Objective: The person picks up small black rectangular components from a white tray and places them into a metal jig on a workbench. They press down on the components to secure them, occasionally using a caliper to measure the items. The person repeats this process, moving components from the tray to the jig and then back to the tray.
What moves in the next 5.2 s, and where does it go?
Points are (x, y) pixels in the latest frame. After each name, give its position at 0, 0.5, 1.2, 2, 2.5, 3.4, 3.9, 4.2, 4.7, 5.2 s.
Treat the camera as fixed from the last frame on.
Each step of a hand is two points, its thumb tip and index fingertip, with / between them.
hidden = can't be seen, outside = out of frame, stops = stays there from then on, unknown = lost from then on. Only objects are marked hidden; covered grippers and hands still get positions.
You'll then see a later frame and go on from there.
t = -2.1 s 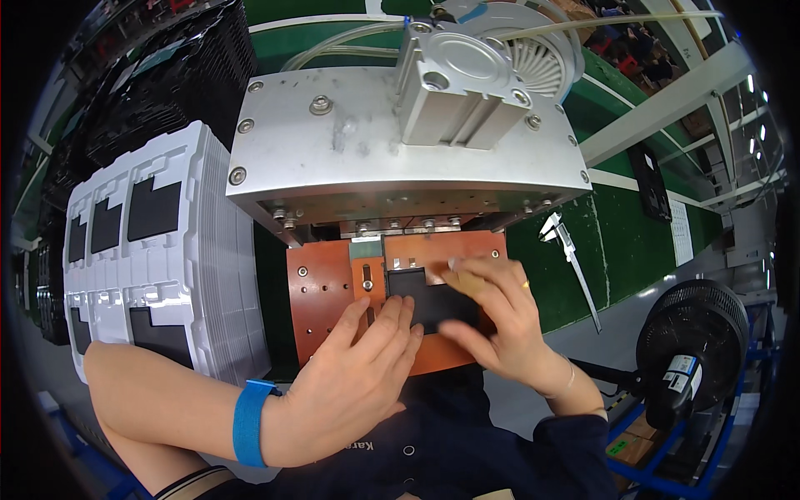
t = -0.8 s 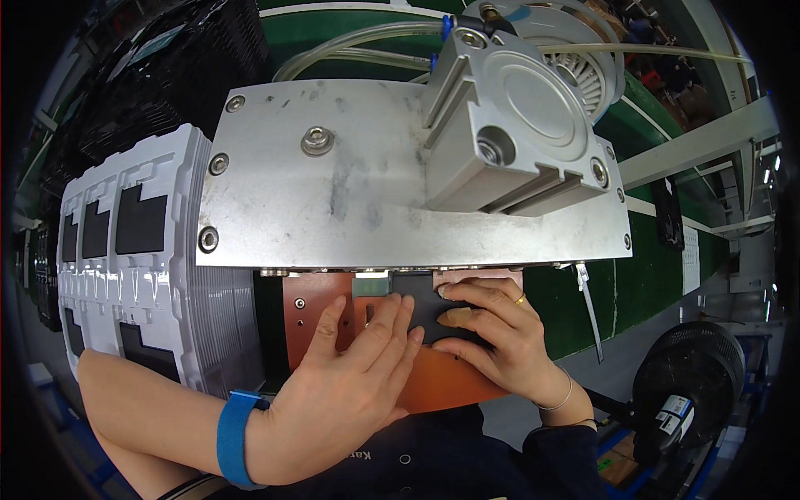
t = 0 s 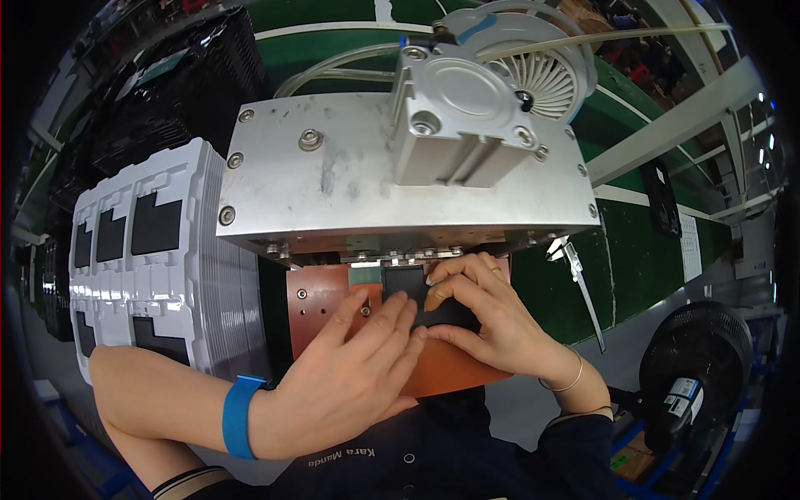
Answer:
black L-shaped battery cell: (419, 300) (406, 336) (136, 341) (200, 385) (113, 373) (93, 349) (115, 339) stops
black L-shaped battery cell: (160, 343) (160, 343) (160, 343) (160, 343) (160, 343) (160, 343) (158, 342) (154, 342) (446, 332) (420, 335)
black L-shaped battery cell: (85, 335) (85, 335) (85, 335) (85, 335) hidden hidden (92, 343) (96, 334) (107, 284) (125, 266)
left hand: (405, 401)/(413, 335) (385, 353)/(390, 338) (121, 306)/(131, 280) (170, 357)/(170, 323) (87, 358)/(86, 334) (78, 334)/(76, 310) (86, 326)/(81, 324) (96, 295)/(95, 301) (109, 224)/(109, 245) (337, 369)/(325, 341)
right hand: (438, 329)/(438, 304) (428, 353)/(459, 325) (292, 378)/(277, 348) (374, 273)/(379, 272) (484, 242)/(488, 239) (483, 266)/(482, 257) (191, 360)/(184, 311) (179, 353)/(169, 307) (466, 329)/(469, 292) (433, 310)/(426, 295)

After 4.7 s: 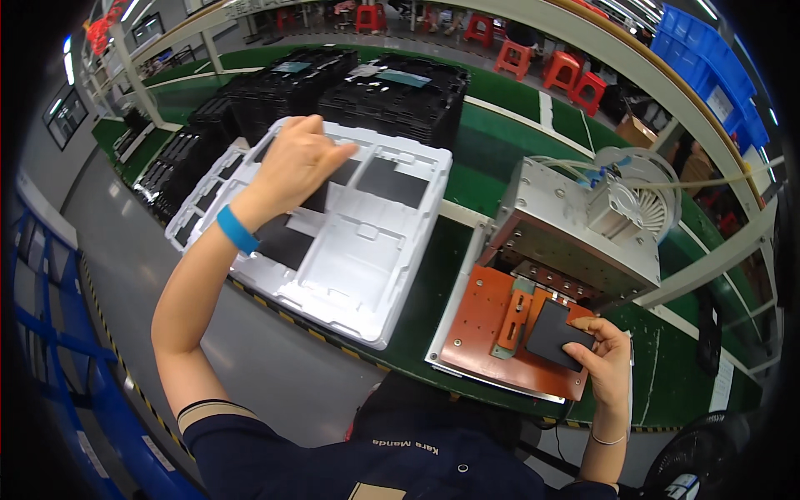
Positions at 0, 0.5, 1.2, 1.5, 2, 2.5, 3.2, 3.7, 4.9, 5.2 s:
black L-shaped battery cell: (556, 335) (534, 338) (530, 339) (537, 341) (541, 313) (538, 317) (540, 315) (553, 342) (230, 197) (238, 220)
black L-shaped battery cell: (312, 191) (344, 190) (344, 190) (344, 190) (344, 190) (344, 190) (344, 190) (344, 190) (337, 183) (331, 186)
left hand: (348, 154)/(320, 169) (481, 336)/(493, 307) (466, 402)/(515, 352) (467, 406)/(515, 354) (491, 387)/(521, 330) (490, 389)/(519, 335) (491, 382)/(522, 333) (521, 336)/(513, 332) (218, 188)/(223, 184) (227, 218)/(215, 190)
right hand: (562, 345)/(570, 321) (539, 333)/(541, 318) (529, 343)/(527, 316) (538, 355)/(551, 329) (534, 346)/(547, 325) (532, 351)/(547, 332) (533, 348)/(547, 329) (557, 348)/(572, 332) (361, 216)/(365, 189) (344, 219)/(348, 192)

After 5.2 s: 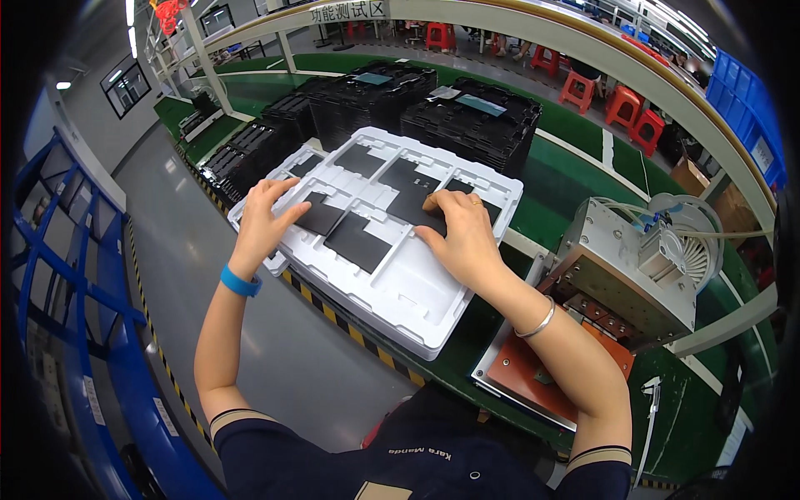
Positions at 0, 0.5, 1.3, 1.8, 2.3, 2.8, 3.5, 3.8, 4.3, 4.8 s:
black L-shaped battery cell: (416, 200) (533, 308) (563, 376) (561, 383) (564, 377) (578, 356) stops
left hand: (307, 211)/(298, 182) (306, 219)/(303, 193) (445, 248)/(481, 208) (492, 420)/(546, 387) (495, 418)/(549, 382) (520, 409)/(558, 362) (517, 409)/(559, 376) (516, 410)/(558, 377) unknown
right hand: (422, 233)/(431, 208) (539, 346)/(560, 314) (570, 378)/(573, 356) (567, 383)/(574, 355) (570, 375)/(576, 348) (571, 385)/(586, 366) (570, 384)/(586, 372) stops

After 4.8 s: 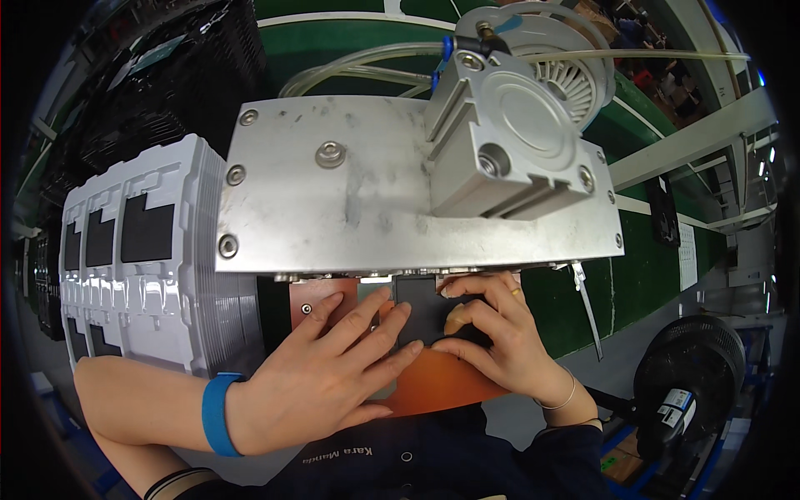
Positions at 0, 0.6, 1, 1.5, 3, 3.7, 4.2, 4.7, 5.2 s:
black L-shaped battery cell: (111, 344) (111, 344) (111, 344) (111, 344) (54, 321) (72, 313) hidden hidden hidden
black L-shaped battery cell: (79, 341) (79, 341) (79, 341) (79, 341) (69, 358) (87, 328) (77, 359) stops
black L-shaped battery cell: (428, 312) (444, 356) (164, 346) (158, 355) (60, 246) (84, 245) (75, 257) (65, 275) (65, 275)
white plastic compartment tray: (125, 279) (125, 279) (125, 279) (141, 262) (51, 296) (79, 292) (60, 340) stops
black L-shaped battery cell: hidden hidden hidden hidden (154, 229) (154, 229) (154, 229) (175, 191) (364, 339)
black L-shaped battery cell: hidden hidden hidden hidden (75, 254) (75, 254) (75, 254) (101, 227) (133, 265)
left hand: (383, 415)/(413, 352) (401, 390)/(387, 366) (149, 354)/(149, 327) (73, 301)/(64, 298) (49, 362)/(52, 346) (100, 342)/(96, 352) unknown
right hand: (439, 346)/(454, 326) (458, 366)/(488, 338) (363, 414)/(354, 374) (240, 428)/(187, 404) (239, 411)/(220, 402) (247, 392)/(224, 387) (193, 271)/(175, 233) (181, 223)/(196, 168) (386, 349)/(386, 303)

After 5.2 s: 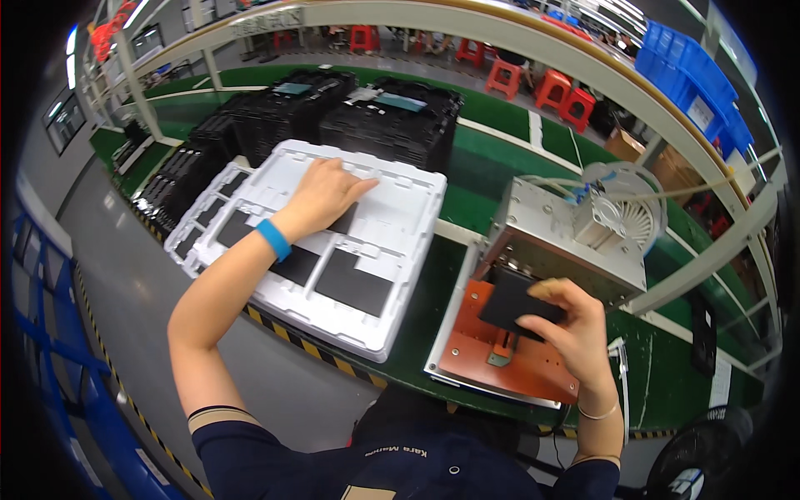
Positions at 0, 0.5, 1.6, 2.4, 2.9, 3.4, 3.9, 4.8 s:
black L-shaped battery cell: (518, 304) (533, 347) (530, 353) (531, 328) (530, 338) (529, 340) (529, 341) (532, 331)
left hand: (367, 185)/(360, 188) (474, 398)/(514, 361) (461, 418)/(510, 373) (482, 402)/(517, 347) (481, 404)/(515, 353) unknown
right hand: (520, 322)/(530, 294) (534, 348)/(541, 335) (537, 355)/(547, 328) (531, 361)/(542, 339) (532, 366)/(541, 346) (531, 367)/(541, 348) (531, 366)/(542, 348) (534, 360)/(545, 344)

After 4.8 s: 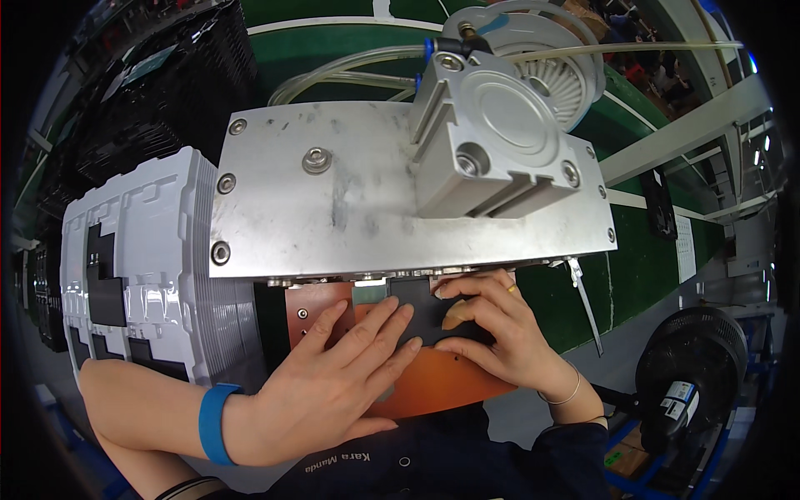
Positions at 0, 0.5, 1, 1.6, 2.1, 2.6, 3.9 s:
black L-shaped battery cell: (425, 312) (439, 359) (394, 415) (73, 245) (84, 252) (73, 258) (73, 258)
black L-shaped battery cell: (105, 295) (105, 295) (105, 295) (105, 295) (104, 283) (428, 364) (433, 349)
left hand: (391, 426)/(413, 349) (409, 371)/(397, 366) (369, 407)/(373, 393) (67, 235)/(70, 238) (80, 242)/(89, 229) (37, 266)/(41, 240) (377, 444)/(406, 373)
right hand: (444, 347)/(452, 324) (447, 365)/(456, 324) (501, 300)/(493, 299) (164, 325)/(134, 287) (125, 299)/(107, 271) (449, 349)/(437, 323) (442, 348)/(441, 318)

